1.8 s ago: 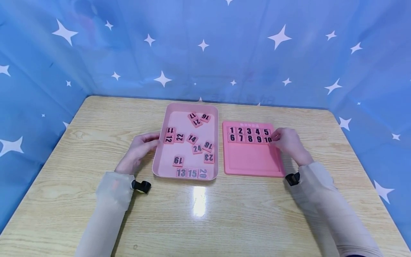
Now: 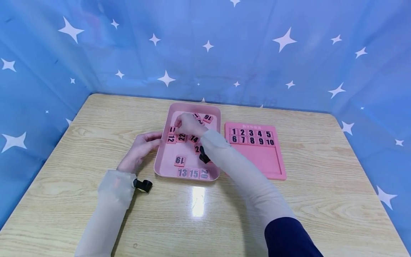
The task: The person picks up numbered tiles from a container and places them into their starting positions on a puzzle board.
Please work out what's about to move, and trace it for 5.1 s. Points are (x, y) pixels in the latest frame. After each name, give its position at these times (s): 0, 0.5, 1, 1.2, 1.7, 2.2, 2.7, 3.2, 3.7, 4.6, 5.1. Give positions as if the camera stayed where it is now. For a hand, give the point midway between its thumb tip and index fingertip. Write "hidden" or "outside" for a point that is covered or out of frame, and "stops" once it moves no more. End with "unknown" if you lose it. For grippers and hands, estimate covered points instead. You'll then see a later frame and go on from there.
pink number 11 tile: (173, 129) (174, 127) (204, 125) (217, 124) (242, 148) (242, 152) (242, 152) (243, 151) (237, 152) (235, 147) (236, 147)

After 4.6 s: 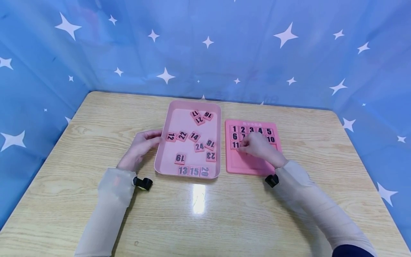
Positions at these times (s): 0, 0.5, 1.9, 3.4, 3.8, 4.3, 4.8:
pink number 12 tile: (171, 136) (171, 136) (171, 135) (248, 154) (248, 154) (246, 152) (246, 146)
right hand: (244, 151) (240, 133) (179, 137) (254, 156) (254, 156) (254, 156) (253, 149)

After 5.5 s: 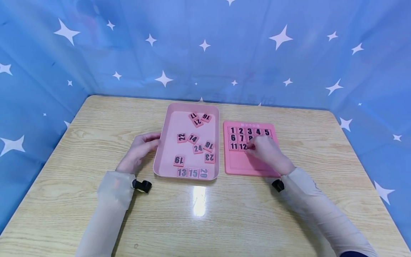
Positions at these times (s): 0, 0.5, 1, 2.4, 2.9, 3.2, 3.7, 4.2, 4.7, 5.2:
pink number 13 tile: (182, 173) (182, 173) (182, 173) (182, 173) (182, 173) (182, 172) (182, 169) (200, 156) (240, 150) (253, 152)
right hand: (251, 150) (237, 136) (213, 138) (190, 153) (187, 172) (188, 172) (190, 172) (205, 159) (249, 151) (262, 153)

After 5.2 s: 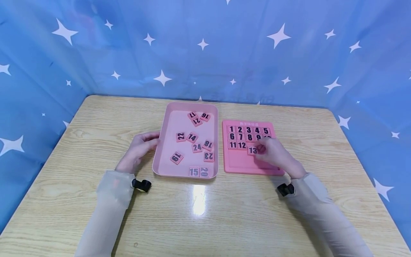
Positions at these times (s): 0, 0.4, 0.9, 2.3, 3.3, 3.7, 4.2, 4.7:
pink number 14 tile: (192, 137) (192, 137) (192, 137) (192, 137) (192, 134) (213, 132) (255, 144) (263, 149)
right hand: (261, 152) (259, 150) (259, 147) (199, 135) (198, 140) (219, 138) (262, 146) (270, 152)

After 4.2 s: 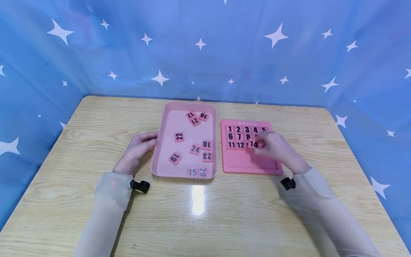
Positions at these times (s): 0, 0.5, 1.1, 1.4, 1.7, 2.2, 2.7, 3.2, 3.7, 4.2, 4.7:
pink number 14 tile: (254, 143) (261, 149) (260, 147) stops
pink number 15 tile: (193, 173) (193, 173) (193, 173) (193, 173) (193, 173) (193, 173) (193, 173) (193, 173) (192, 171) (192, 168) (243, 147)
right hand: (260, 146) (268, 152) (270, 152) (268, 151) (267, 149) (225, 130) (206, 146) (199, 167) (200, 172) (200, 169) (250, 150)

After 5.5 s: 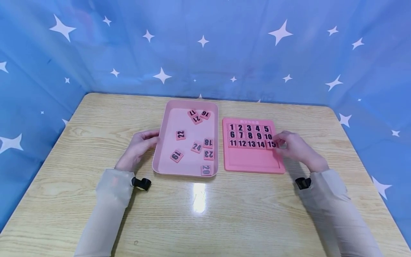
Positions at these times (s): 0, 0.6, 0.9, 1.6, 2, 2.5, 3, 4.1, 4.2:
pink number 16 tile: (205, 114) (205, 114) (205, 114) (205, 114) (205, 114) (205, 114) (204, 114) (201, 123) (201, 122)
right hand: (279, 145) (279, 145) (278, 145) (237, 120) (210, 117) (210, 117) (211, 116) (208, 123) (208, 123)

